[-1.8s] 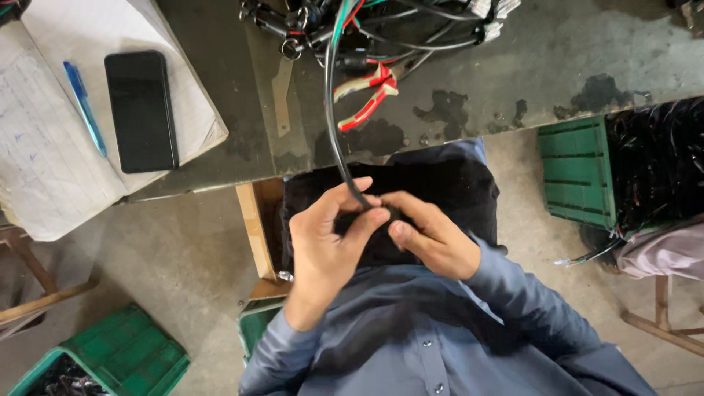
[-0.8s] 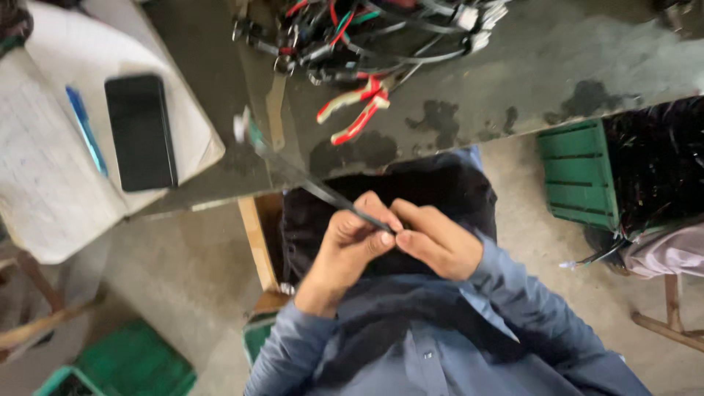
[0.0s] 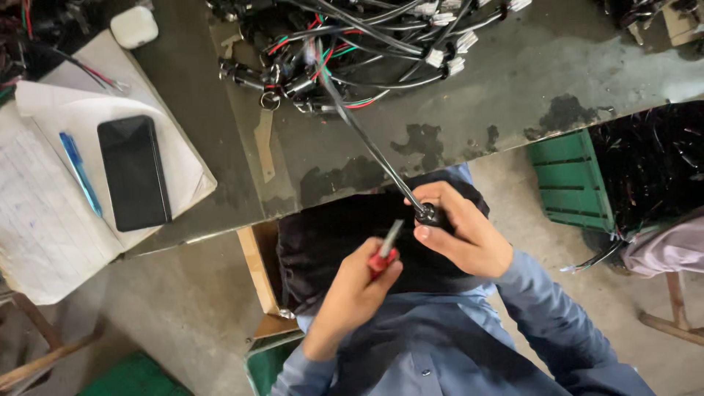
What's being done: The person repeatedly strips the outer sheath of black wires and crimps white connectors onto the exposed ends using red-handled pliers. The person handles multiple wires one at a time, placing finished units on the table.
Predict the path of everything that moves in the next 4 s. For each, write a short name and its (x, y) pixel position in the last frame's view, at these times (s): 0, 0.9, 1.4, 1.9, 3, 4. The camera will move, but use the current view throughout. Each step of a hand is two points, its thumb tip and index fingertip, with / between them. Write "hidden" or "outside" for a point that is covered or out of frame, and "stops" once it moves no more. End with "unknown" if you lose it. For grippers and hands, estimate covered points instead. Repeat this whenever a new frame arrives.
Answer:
red-handled pliers: (385, 252) (376, 239) (382, 238) (385, 242) (340, 132) (340, 132)
black cable with key switch and white connector: (372, 148) (338, 164) (339, 167) (337, 175) hidden hidden
left hand: (398, 264)/(391, 253) (381, 249)/(369, 240) (394, 242)/(381, 226) (393, 247)/(381, 239) outside (397, 240)/(401, 242)
right hand: (418, 232)/(413, 202) (398, 226)/(393, 202) (394, 237)/(400, 215) (402, 230)/(406, 209) (392, 261)/(390, 246) (464, 168)/(438, 188)

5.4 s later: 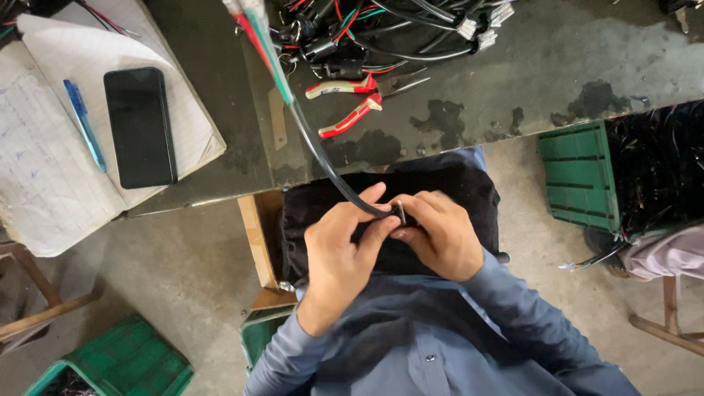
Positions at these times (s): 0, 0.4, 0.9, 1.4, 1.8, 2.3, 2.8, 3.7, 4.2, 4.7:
red-handled pliers: (363, 97) (363, 97) (363, 97) (363, 97) (374, 206) (411, 199) (395, 206) (411, 211) (378, 187) (370, 95)
black cable with key switch and white connector: (317, 151) (309, 187) (337, 172) (418, 140) (421, 117) (370, 143) (366, 128) (342, 178) hidden hidden
left hand: (388, 218)/(377, 204) (407, 233)/(396, 202) (399, 235)/(403, 210) (404, 186)/(376, 124) (386, 225)/(376, 216) (415, 215)/(409, 198) (399, 214)/(386, 205) (411, 209)/(413, 185) (385, 196)/(368, 183) outside
right hand: (391, 232)/(393, 201) (395, 229)/(392, 208) (407, 221)/(407, 205) (458, 229)/(443, 192) (451, 208)/(451, 185) (436, 207)/(431, 167) (420, 195)/(420, 174) (436, 240)/(434, 217) (582, 124)/(619, 122) (417, 231)/(420, 218)

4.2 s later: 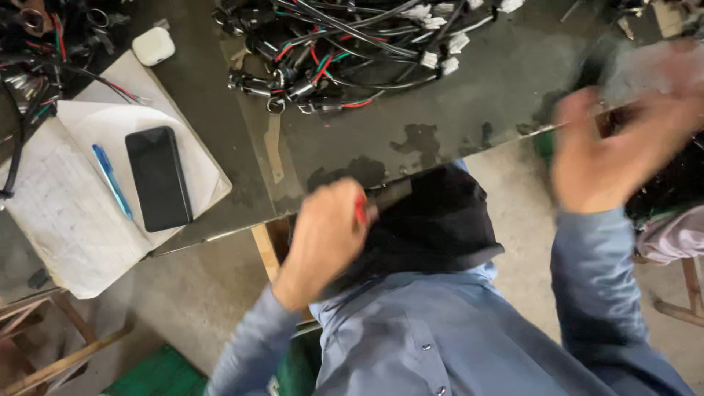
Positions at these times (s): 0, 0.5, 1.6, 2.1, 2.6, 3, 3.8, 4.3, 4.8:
red-handled pliers: (365, 207) (347, 126) (347, 126) (347, 126) (347, 126) (347, 126) (347, 126) (347, 126) (350, 147)
black cable with key switch and white connector: hidden hidden (309, 215) (338, 181) (325, 185) (336, 166) (324, 194) (327, 208) (380, 131)
left hand: (372, 214)/(356, 204) outside (324, 228)/(350, 230) (376, 222)/(366, 200) (377, 233)/(365, 216) (378, 239)/(356, 208) (394, 233)/(394, 219) (393, 237)/(396, 227) (358, 169)/(341, 145)
right hand: (534, 132)/(565, 127) (407, 244)/(408, 232) (387, 241)/(388, 239) (391, 239)/(388, 216) (388, 245)/(386, 219) (385, 249)/(383, 221) (396, 240)/(398, 225) (399, 243)/(403, 244) (417, 206)/(417, 182)

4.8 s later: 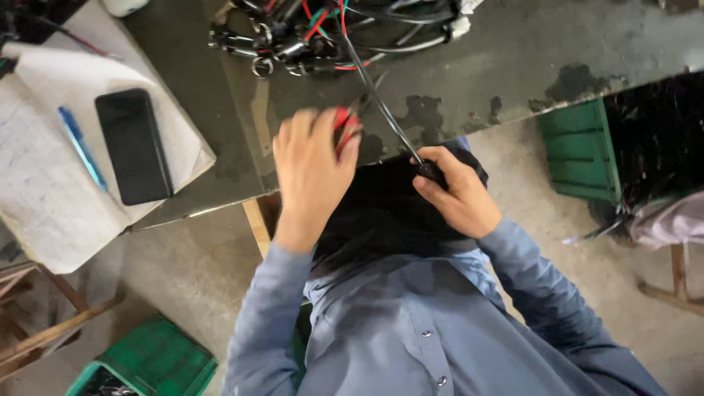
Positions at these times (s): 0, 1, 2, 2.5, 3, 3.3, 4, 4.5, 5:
red-handled pliers: (345, 119) (380, 212) (381, 223) (386, 229) (369, 207) (338, 100) stops
black cable with key switch and white connector: (378, 101) (342, 133) (315, 214) (321, 219) (392, 66) hidden hidden hidden hidden
black cable with key switch and white connector: hidden hidden hidden hidden hidden hidden (427, 198) (388, 183) (413, 194)
left hand: (354, 143)/(336, 116) (387, 218)/(373, 210) (405, 208)/(389, 191) (400, 218)/(390, 201) (385, 215)/(369, 196) (331, 31)/outside (401, 217)/(406, 209) (377, 214)/(384, 234) (372, 224)/(385, 236)
right hand: (416, 185)/(417, 159) (402, 202)/(399, 183) (407, 257)/(410, 231) (407, 261)/(411, 233) (486, 150)/(489, 133) (466, 166)/(489, 141) (451, 169)/(430, 179) (398, 231)/(388, 215) (386, 234)/(379, 230)

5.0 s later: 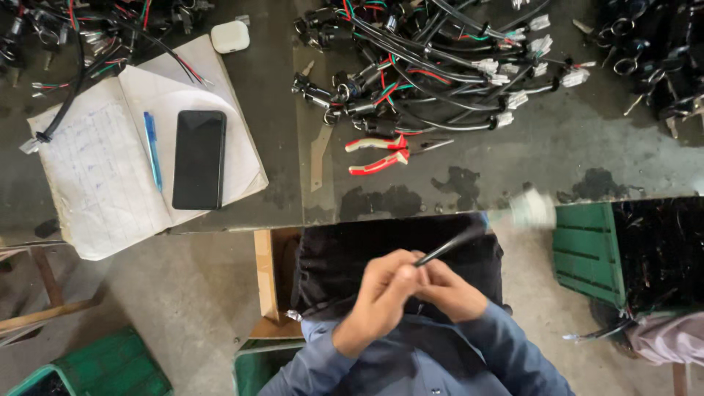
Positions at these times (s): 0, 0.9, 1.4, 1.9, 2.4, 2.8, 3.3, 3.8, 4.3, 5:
red-handled pliers: (394, 151) (394, 151) (394, 151) (394, 151) (394, 151) (394, 151) (418, 161) (431, 258) (407, 262) (410, 258)
black cable with key switch and white connector: (445, 247) (378, 177) (375, 193) (394, 180) (368, 201) (379, 212) (440, 147) (414, 203) (392, 192) (387, 191)
left hand: (412, 265)/(419, 280) (406, 232)/(410, 221) (413, 247)/(410, 224) (417, 246)/(404, 215) (434, 259)/(438, 243) (425, 267)/(432, 256) (420, 185)/(411, 151) (438, 272)/(435, 256) (406, 272)/(400, 260) (418, 267)/(408, 255)
right hand: (408, 282)/(401, 277) (420, 266)/(412, 249) (419, 262)/(419, 233) (426, 255)/(427, 228) (432, 262)/(435, 242) (432, 268)/(430, 263) (454, 236)/(460, 212) (457, 273)/(448, 241) (436, 257)/(434, 238) (433, 255)/(442, 236)

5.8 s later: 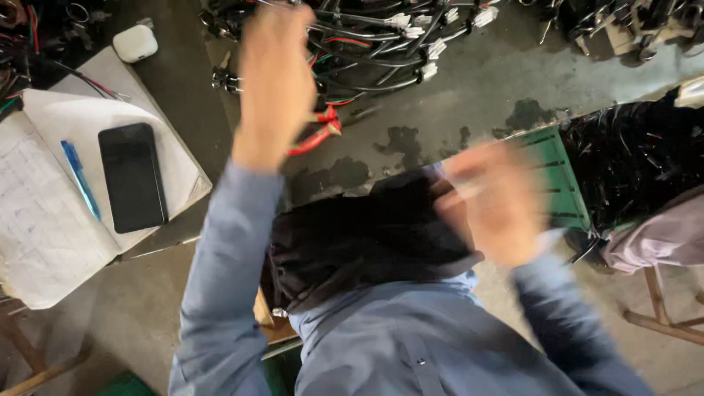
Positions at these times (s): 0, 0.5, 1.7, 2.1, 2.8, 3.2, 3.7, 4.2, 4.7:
red-handled pliers: (323, 124) (323, 124) (323, 124) (323, 124) (323, 124) (323, 124) (323, 124) (331, 180) (383, 222)
black cable with key switch and white connector: hidden hidden (300, 204) (308, 184) (321, 182) (321, 183) (322, 198) (369, 144) (346, 159)
right hand: (447, 201)/(452, 185) (376, 261)/(372, 248) (364, 267)/(362, 257) (371, 250)/(367, 239) (366, 249)/(361, 234) (377, 241)/(383, 228) (390, 253)/(387, 251) (401, 216)/(400, 198) (402, 232)/(389, 205)

